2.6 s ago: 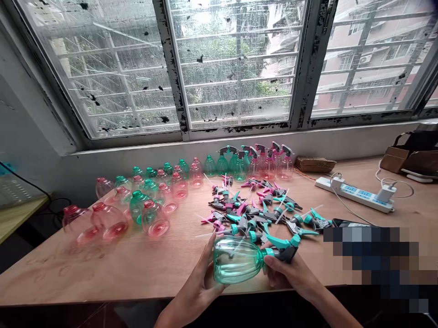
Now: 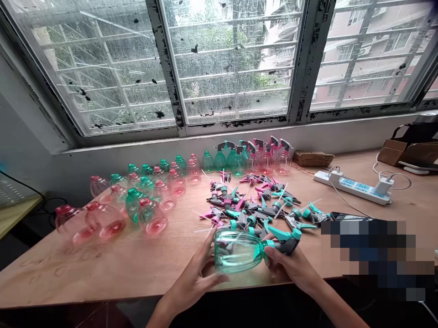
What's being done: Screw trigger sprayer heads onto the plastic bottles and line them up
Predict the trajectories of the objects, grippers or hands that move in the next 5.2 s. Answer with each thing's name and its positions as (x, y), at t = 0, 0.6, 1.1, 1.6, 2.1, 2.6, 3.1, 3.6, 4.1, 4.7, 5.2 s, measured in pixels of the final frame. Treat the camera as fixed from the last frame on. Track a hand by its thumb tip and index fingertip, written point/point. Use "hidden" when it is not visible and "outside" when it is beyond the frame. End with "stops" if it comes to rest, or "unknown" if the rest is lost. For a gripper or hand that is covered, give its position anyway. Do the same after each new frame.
green spray bottle with teal trigger head: (242, 251) (240, 251) (240, 252) (237, 249) (240, 253) (240, 254) (240, 266) (244, 277) (244, 271) (240, 270) (236, 274)
left hand: (227, 275)/(217, 226) (227, 273)/(212, 225) (226, 277)/(218, 228) (219, 266)/(217, 227) (226, 277)/(208, 224) (221, 278)/(213, 227) (219, 296)/(220, 249) (221, 314)/(212, 237) (227, 309)/(209, 237) (219, 307)/(207, 236) (220, 323)/(198, 236)
right hand: (263, 246)/(264, 245) (262, 248)/(261, 247) (263, 251)/(262, 248) (260, 257)/(259, 247) (261, 253)/(260, 248) (263, 251)/(261, 246) (264, 259)/(264, 258) (275, 267)/(269, 260) (274, 261)/(268, 255) (270, 271)/(266, 262) (267, 278)/(263, 266)

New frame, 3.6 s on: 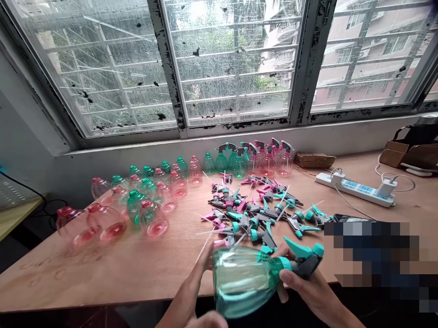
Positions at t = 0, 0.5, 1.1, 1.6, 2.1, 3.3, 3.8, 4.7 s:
green spray bottle with teal trigger head: (248, 281) (250, 274) (250, 272) (247, 277) (246, 283) (244, 279) (240, 274) (228, 158)
left hand: (225, 320)/(215, 240) (231, 315)/(212, 240) (223, 313)/(210, 239) outside/(201, 238) outside/(206, 239) (221, 308)/(212, 243) (221, 310)/(215, 256) (232, 181)/(231, 177)
right hand: (280, 271)/(273, 264) (278, 264)/(272, 258) (274, 275)/(270, 265) (272, 282)/(267, 270) (270, 290)/(269, 276) (268, 288)/(263, 280) (266, 286)/(259, 280) (232, 147)/(238, 147)

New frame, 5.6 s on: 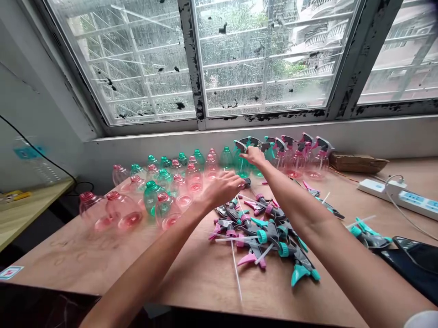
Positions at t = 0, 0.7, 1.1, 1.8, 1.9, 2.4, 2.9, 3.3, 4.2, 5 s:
clear pink plastic bottle: (168, 212) (167, 242) (179, 219) (239, 245) (229, 236) outside (277, 290) (273, 250) (269, 246) (257, 269)
pink and gray trigger sprayer head: hidden hidden (279, 213) outside outside outside outside outside (437, 298) (421, 301)
left hand: (243, 189)/(243, 185) (178, 238)/(156, 209) (188, 230)/(173, 202) (246, 288)/(217, 193) (238, 272)/(200, 192) outside/(251, 249) unknown
right hand: (243, 156)/(245, 152) (259, 200)/(259, 196) (273, 216)/(274, 210) (432, 257)/(421, 231) outside/(434, 242) outside/(417, 277) (376, 317)/(372, 269) (362, 298)/(366, 264) (342, 284)/(366, 259) (345, 309)/(350, 273)

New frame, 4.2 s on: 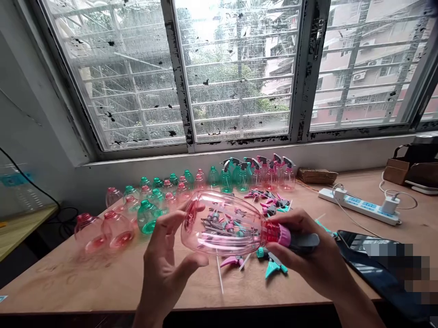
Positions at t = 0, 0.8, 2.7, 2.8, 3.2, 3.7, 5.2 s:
clear pink plastic bottle: (223, 225) (220, 242) (232, 223) (237, 221) (256, 206) (261, 234) (238, 265)
pink and gray trigger sprayer head: (295, 240) (292, 243) (298, 226) (302, 224) (321, 218) (332, 254) (278, 271)
left hand: (205, 248)/(188, 214) (201, 270)/(181, 210) unknown
right hand: (264, 245)/(270, 227) (263, 255)/(267, 238) (274, 229)/(274, 220) (278, 225)/(279, 217) (297, 215)/(299, 206) (296, 253)/(302, 239) (265, 268)/(266, 264)

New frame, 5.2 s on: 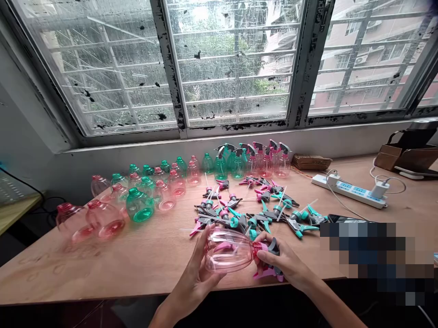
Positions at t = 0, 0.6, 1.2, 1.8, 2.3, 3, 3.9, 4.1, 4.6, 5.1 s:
left hand: (222, 272)/(208, 228) (219, 269)/(205, 228) (223, 278)/(205, 226) (222, 274)/(208, 227) (220, 270)/(205, 228) (217, 262)/(205, 224) (215, 266)/(205, 226) (221, 280)/(204, 226) (221, 278)/(205, 226) (219, 275)/(206, 226)

